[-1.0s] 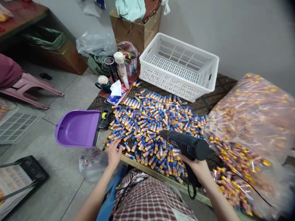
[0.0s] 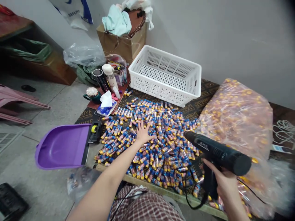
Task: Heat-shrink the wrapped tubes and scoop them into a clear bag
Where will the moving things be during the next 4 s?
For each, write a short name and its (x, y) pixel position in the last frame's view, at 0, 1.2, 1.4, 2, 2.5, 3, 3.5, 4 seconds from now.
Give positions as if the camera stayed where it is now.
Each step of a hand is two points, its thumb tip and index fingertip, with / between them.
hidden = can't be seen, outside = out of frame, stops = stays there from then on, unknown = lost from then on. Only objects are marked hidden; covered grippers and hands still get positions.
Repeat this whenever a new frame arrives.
black heat gun: (218, 156) (156, 130) (151, 140) (145, 136) (131, 163) (193, 171) (227, 183) (237, 184)
left hand: (155, 136)/(150, 123) (109, 162)/(111, 159) (109, 164)/(110, 160) (105, 162)/(98, 156) (97, 161)/(96, 155) (105, 169)/(104, 164) (125, 193)/(123, 186) (137, 214)/(133, 206)
right hand: (204, 161)/(209, 158) (152, 139)/(153, 134) (149, 150)/(150, 143) (141, 146)/(143, 142) (134, 174)/(134, 173) (190, 186)/(190, 178) (223, 197)/(219, 183) (232, 195)/(228, 182)

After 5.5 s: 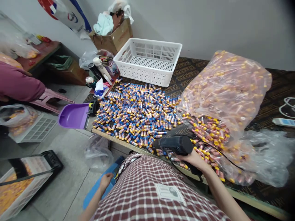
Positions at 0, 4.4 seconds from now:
black heat gun: (176, 145) (109, 100)
left hand: (114, 174)/(115, 177) (101, 146)/(100, 149)
right hand: (177, 156)/(177, 148) (106, 104)/(109, 103)

